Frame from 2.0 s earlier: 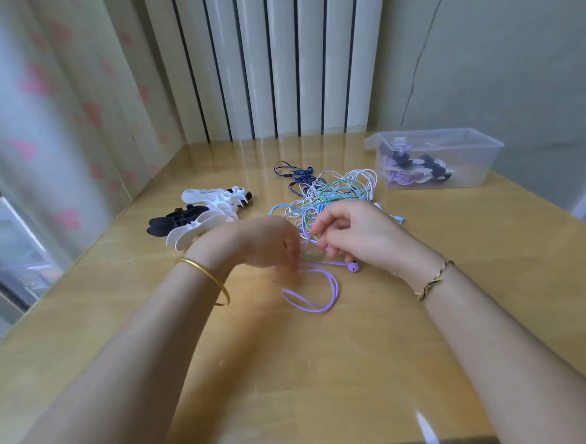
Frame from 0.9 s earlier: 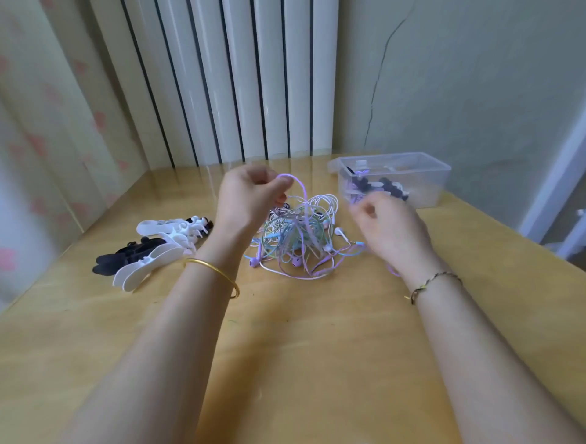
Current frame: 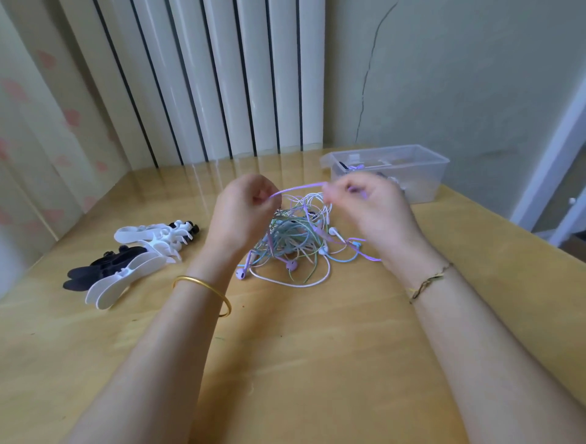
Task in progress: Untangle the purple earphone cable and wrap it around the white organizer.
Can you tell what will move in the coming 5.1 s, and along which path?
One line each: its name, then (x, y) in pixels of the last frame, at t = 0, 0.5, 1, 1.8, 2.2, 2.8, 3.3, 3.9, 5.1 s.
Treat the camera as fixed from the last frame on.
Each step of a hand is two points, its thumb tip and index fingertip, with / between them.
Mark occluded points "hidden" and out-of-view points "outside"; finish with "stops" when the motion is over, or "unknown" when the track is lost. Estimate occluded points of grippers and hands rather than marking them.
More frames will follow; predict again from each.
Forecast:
purple earphones: (316, 197) (362, 204) (357, 237) (360, 192) (308, 229) (370, 199) (323, 216) (335, 212) (358, 231)
left hand: (274, 198)/(278, 199) (300, 220)/(317, 207) (291, 211)/(295, 206) (302, 211)/(297, 218) (275, 195)/(281, 198) (292, 220)/(289, 220) (298, 204)/(293, 219) (279, 211)/(278, 218) (328, 247)/(329, 260)
right hand: (321, 186)/(327, 205) (375, 156)/(381, 174) (332, 220)/(345, 207) (368, 161)/(371, 165) (314, 251)/(333, 252) (396, 155)/(379, 152) (303, 224)/(315, 211) (329, 188)/(320, 198) (351, 191)/(345, 200)

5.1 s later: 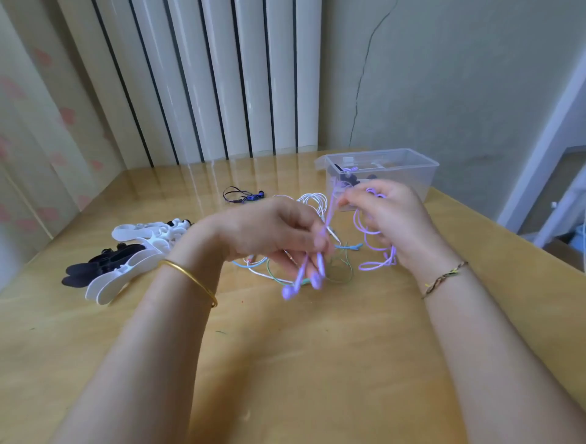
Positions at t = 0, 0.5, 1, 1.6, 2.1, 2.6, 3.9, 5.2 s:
purple earphones: (353, 229) (383, 215) (397, 214) (396, 203) (412, 210) (386, 242) (353, 209) (350, 185)
left hand: (324, 243)/(325, 256) (353, 262)/(384, 257) (349, 238)/(359, 253) (373, 232)/(384, 249) (355, 228)/(352, 246) (342, 180)/(345, 206) (322, 196)/(335, 191) (331, 161)/(351, 164)
right hand: (346, 191)/(341, 199) (400, 144)/(386, 157) (409, 169)/(408, 181) (409, 164)/(415, 172) (446, 183)/(439, 184) (429, 205)/(431, 216) (338, 195)/(338, 204) (354, 178)/(348, 186)

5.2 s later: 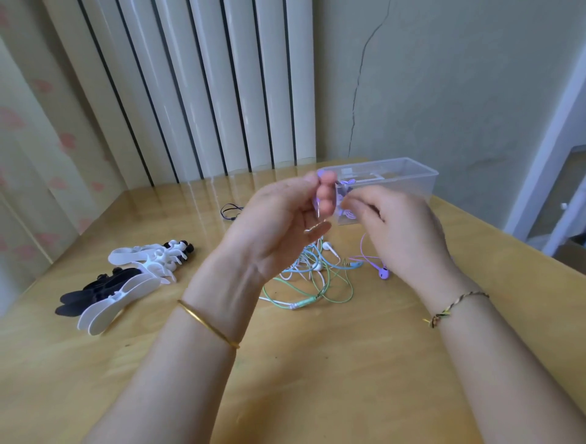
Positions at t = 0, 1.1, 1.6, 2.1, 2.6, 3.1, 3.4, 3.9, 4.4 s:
purple earphones: (343, 203) (324, 227) (362, 245) (369, 234) (340, 240) (370, 239) (341, 211) (307, 201) (305, 194)
left hand: (322, 180)/(342, 183) (296, 180)/(300, 173) (316, 204)/(309, 214) (237, 153)/(242, 169) (299, 188)/(294, 204) (328, 193)/(331, 214) (276, 153)/(284, 157) (271, 193)/(284, 176) (293, 163)/(303, 167)
right hand: (348, 195)/(342, 203) (327, 241)/(320, 250) (355, 221)/(346, 218) (424, 252)/(403, 248) (379, 217)/(353, 183) (353, 200)/(344, 198) (345, 180)/(325, 212) (333, 207)/(339, 230) (348, 210)/(345, 230)

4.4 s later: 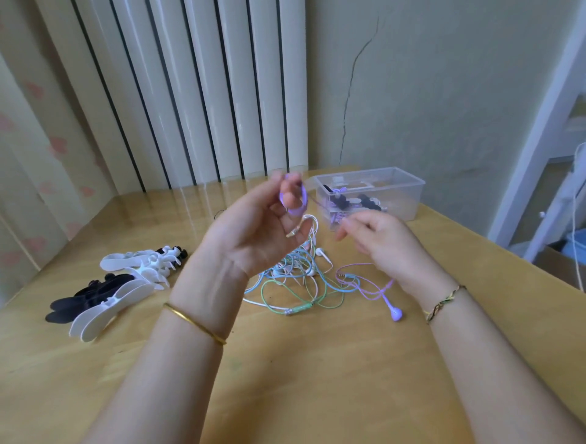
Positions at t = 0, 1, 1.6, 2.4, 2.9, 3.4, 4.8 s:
purple earphones: (300, 201) (273, 198) (311, 214) (322, 230) (300, 217) (315, 211) (315, 231)
left hand: (289, 173)/(299, 176) (240, 176)/(243, 175) (299, 227)/(291, 229) (308, 210)/(311, 232) (287, 200)/(306, 207) (287, 190)/(298, 203) (320, 205)/(325, 229)
right hand: (341, 218)/(338, 236) (349, 224)/(347, 225) (357, 203)/(373, 216) (344, 191)/(326, 207) (345, 210)/(350, 221) (329, 221)/(334, 229) (330, 206)/(335, 212)

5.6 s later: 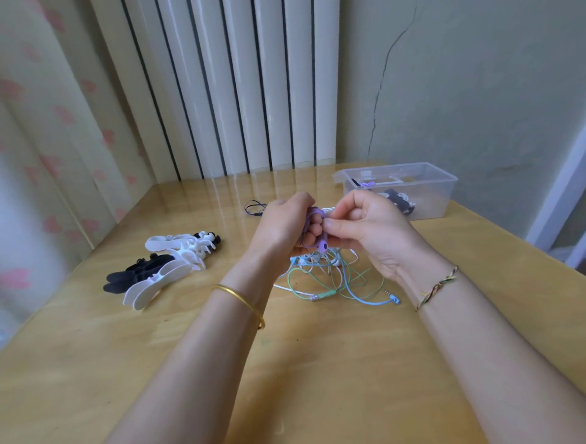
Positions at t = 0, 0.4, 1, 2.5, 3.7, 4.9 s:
purple earphones: (316, 225) (281, 236) (276, 232) (248, 255) (335, 212) (354, 202)
white cable organizer: (157, 282) (157, 282) (157, 282) (179, 261) (318, 210) (311, 225)
left hand: (312, 203)/(320, 221) (276, 224)/(294, 229) (258, 200)/(270, 228) (161, 264)/(167, 259) (316, 242)/(328, 206) (321, 222)/(312, 216)
right hand: (322, 226)/(335, 218) (297, 230)/(289, 219) (276, 233)/(275, 224) (251, 244)/(253, 241) (331, 207)/(335, 206) (353, 195)/(361, 192)

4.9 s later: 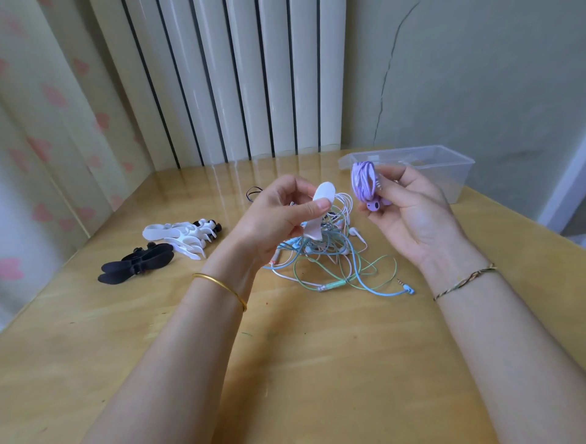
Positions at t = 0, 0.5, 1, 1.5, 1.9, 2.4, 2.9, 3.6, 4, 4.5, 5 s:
purple earphones: (365, 183) (346, 204) (338, 216) (335, 210) (336, 205) (335, 213) (324, 208) (342, 203) (337, 202) (347, 196) (341, 196)
white cable organizer: (319, 209) (327, 211) (326, 213) (328, 219) (329, 205) (329, 209) (321, 200) (330, 198) (332, 198) (340, 191) (334, 183)
left hand: (329, 206)/(319, 199) (340, 216)/(329, 209) (336, 203)/(329, 209) (335, 220)/(338, 211) (328, 210)/(324, 177) (323, 223)/(321, 174) (317, 205)/(312, 176) (333, 200)/(321, 199) (320, 195)/(317, 183) (324, 189)/(328, 169) (307, 191)/(310, 195)
right hand: (365, 176)/(374, 172) (347, 193)/(352, 188) (336, 199)/(335, 198) (338, 197)/(337, 194) (343, 192)/(338, 187) (346, 210)/(336, 201) (332, 204)/(324, 196) (352, 200)/(340, 184) (347, 195)/(328, 182) (352, 192)/(333, 182) (353, 191)/(357, 188)

